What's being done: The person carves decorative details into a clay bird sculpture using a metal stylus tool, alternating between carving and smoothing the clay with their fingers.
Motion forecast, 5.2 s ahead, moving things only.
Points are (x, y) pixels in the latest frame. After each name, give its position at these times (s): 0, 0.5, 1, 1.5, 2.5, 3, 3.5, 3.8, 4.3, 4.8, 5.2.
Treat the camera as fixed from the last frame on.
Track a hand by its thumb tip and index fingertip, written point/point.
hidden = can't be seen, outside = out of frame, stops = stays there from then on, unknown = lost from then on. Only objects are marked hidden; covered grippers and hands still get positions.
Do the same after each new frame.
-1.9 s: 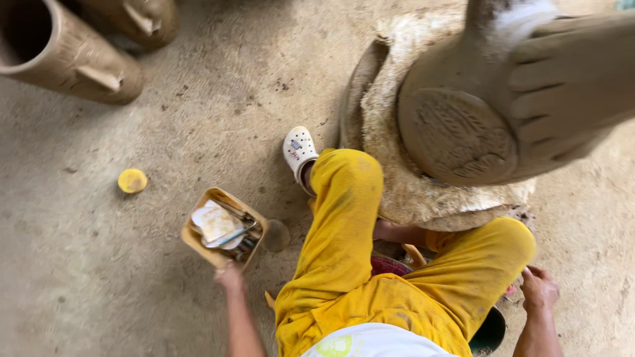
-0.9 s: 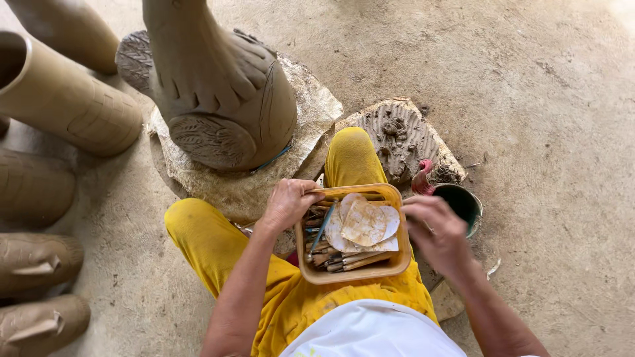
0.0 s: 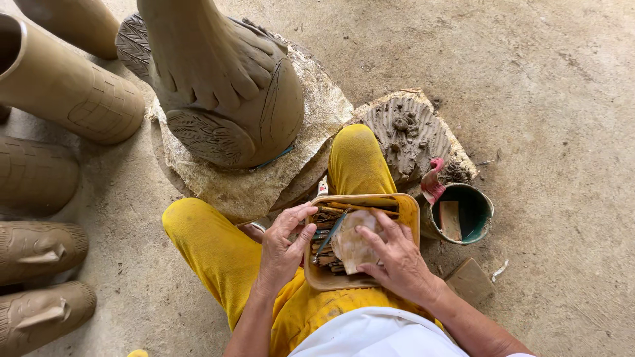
clay-stained white paper templates: (357, 241) (366, 292) (364, 292) (354, 248) hidden hidden hidden hidden hidden hidden hidden
metal stylus carving tool: (331, 232) (330, 233) (340, 216) (321, 229) hidden hidden hidden hidden (310, 210) (312, 181) (245, 85)
sack-covered pottery turntable: (248, 141) (248, 141) (248, 141) (248, 141) (248, 141) (248, 141) (248, 141) (248, 141) (248, 141) (262, 158) (265, 151)
left hand: (314, 225)/(314, 207) (303, 219)/(305, 204) (322, 231)/(326, 228) (320, 238)/(311, 234) unknown
right hand: (362, 266)/(362, 228) (369, 294)/(358, 269) (371, 297)/(357, 268) (369, 270)/(361, 247) (426, 204)/(436, 187) (398, 206)/(402, 191) (370, 223)/(365, 212) (302, 276)/(290, 245) (326, 228)/(317, 223) (315, 198)/(306, 172) (257, 107)/(252, 91)

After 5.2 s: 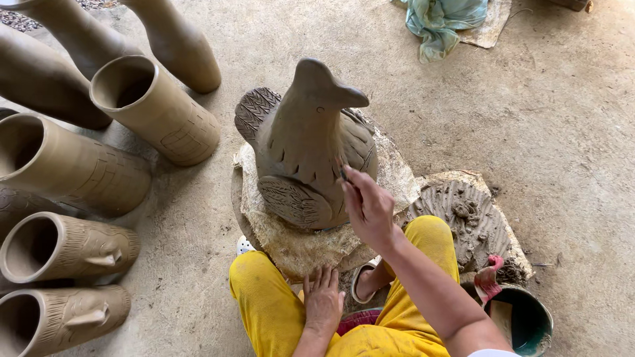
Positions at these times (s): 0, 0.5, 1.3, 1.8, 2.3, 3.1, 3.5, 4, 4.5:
metal stylus carving tool: (341, 169) (347, 145) (334, 134) (334, 144) (332, 140) (339, 138) (341, 140) (372, 199) (348, 161)
sack-covered pottery turntable: (322, 203) (317, 199) (321, 194) (323, 192) (323, 191) (317, 191) stops
right hand: (343, 185)/(343, 172) (350, 155)/(351, 140) (336, 149)/(337, 136) (337, 157)/(339, 143) (335, 154)/(336, 142) (344, 152)/(342, 140) (343, 150)/(341, 140) (368, 199)/(369, 183) (354, 183)/(353, 164)

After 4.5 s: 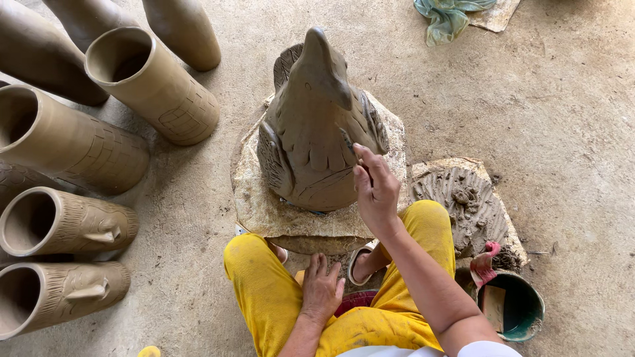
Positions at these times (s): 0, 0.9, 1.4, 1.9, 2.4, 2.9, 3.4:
metal stylus carving tool: (351, 145) (354, 121) (350, 115) (350, 119) (350, 115) (353, 114) (346, 114)
left hand: (343, 280)/(335, 263) (334, 278)/(324, 249) stops
right hand: (356, 167)/(356, 148) (357, 143)/(356, 126) (357, 139)/(357, 121) (355, 143)/(352, 126) (357, 141)/(355, 125) (361, 135)/(359, 118) (356, 140)/(354, 121)

